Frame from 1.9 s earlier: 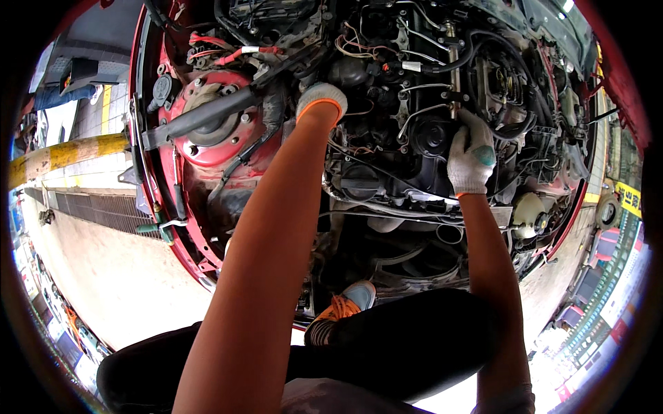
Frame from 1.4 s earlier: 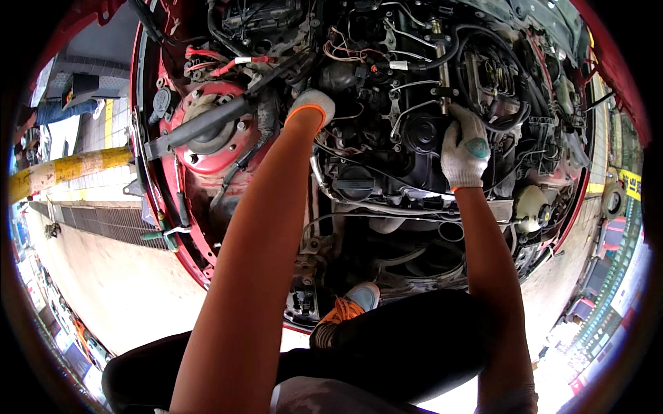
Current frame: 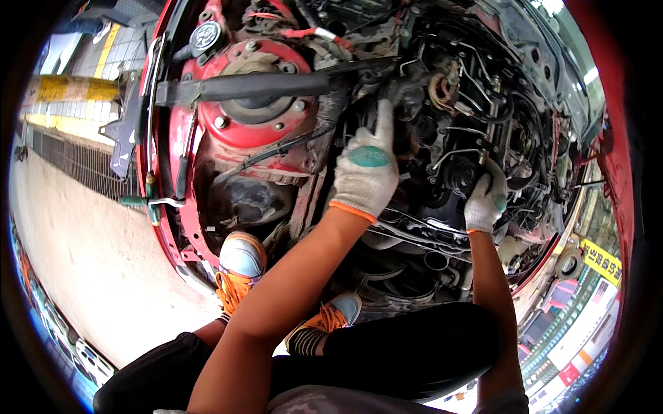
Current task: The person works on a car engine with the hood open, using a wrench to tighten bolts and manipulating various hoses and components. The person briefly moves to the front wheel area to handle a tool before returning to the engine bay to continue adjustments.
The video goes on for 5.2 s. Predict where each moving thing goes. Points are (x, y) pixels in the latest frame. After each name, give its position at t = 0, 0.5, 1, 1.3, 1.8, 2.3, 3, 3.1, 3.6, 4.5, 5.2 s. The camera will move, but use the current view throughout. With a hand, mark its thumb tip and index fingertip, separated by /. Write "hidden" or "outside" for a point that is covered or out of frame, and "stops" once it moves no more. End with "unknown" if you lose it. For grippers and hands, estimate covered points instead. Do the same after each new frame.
pink and brown wire bundle: (442, 91) (442, 91) (442, 91) (442, 91) (442, 91) (442, 91) (442, 91) (442, 91) (447, 83) (430, 67) (447, 84)
left hand: (383, 151)/(375, 102) (372, 138)/(366, 95) (371, 140)/(367, 96) (364, 136)/(367, 97) (358, 131)/(357, 93) (346, 136)/(349, 111) (375, 62)/(395, 42) (375, 60)/(392, 40) (384, 58)/(394, 45) (384, 30)/(387, 29) (381, 62)/(404, 45)
right hand: (488, 174)/(488, 158) (483, 174)/(484, 161) (481, 174)/(484, 160) (480, 173)/(482, 159) (480, 173)/(483, 159) (480, 171)/(483, 160) (477, 173)/(480, 161) (477, 173)/(481, 162) (472, 179)/(481, 161) (472, 174)/(481, 161) (323, 185)/(330, 175)

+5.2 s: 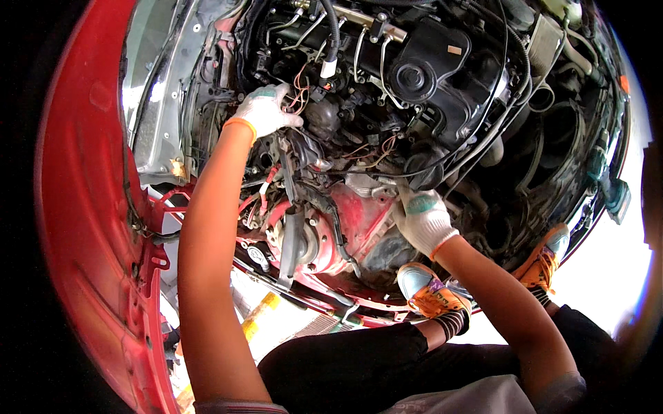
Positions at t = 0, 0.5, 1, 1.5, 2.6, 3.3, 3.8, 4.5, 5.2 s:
pink and brown wire bundle: (298, 94) (299, 95) (298, 96) (294, 86) (281, 101) (302, 90) (311, 86) (301, 83) (297, 77)
left hand: (298, 122)/(284, 90) (298, 122)/(289, 89) (294, 124)/(284, 88) (284, 111)/(272, 99) (260, 103)/(257, 102) (265, 94)/(274, 87) (279, 89)/(277, 83) (275, 92)/(275, 80) (309, 85)/(294, 93)
right hand: (396, 207)/(394, 192) (352, 183)/(361, 180) (356, 179)/(366, 181) (375, 183)/(376, 181) (383, 32)/(378, 25) (387, 34)/(382, 28) (390, 33)/(384, 28) (383, 34)/(378, 28) (385, 29)/(380, 24)

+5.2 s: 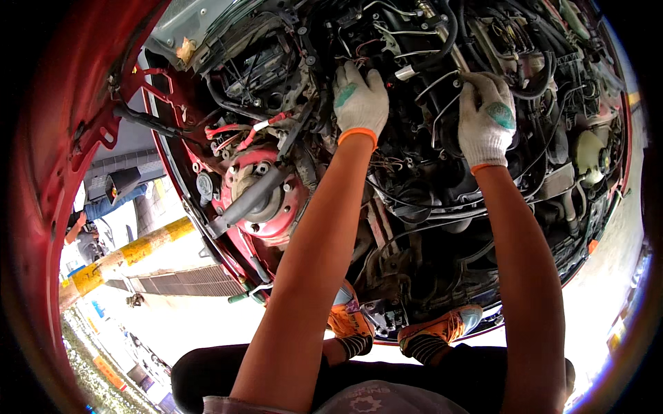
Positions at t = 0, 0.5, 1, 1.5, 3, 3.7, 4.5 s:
left hand: (364, 69)/(342, 64) (331, 57)/(325, 58) (324, 23)/(328, 15) (353, 171)/(347, 157) (351, 132)/(343, 120) (335, 116)/(347, 102) (342, 113)/(343, 103)

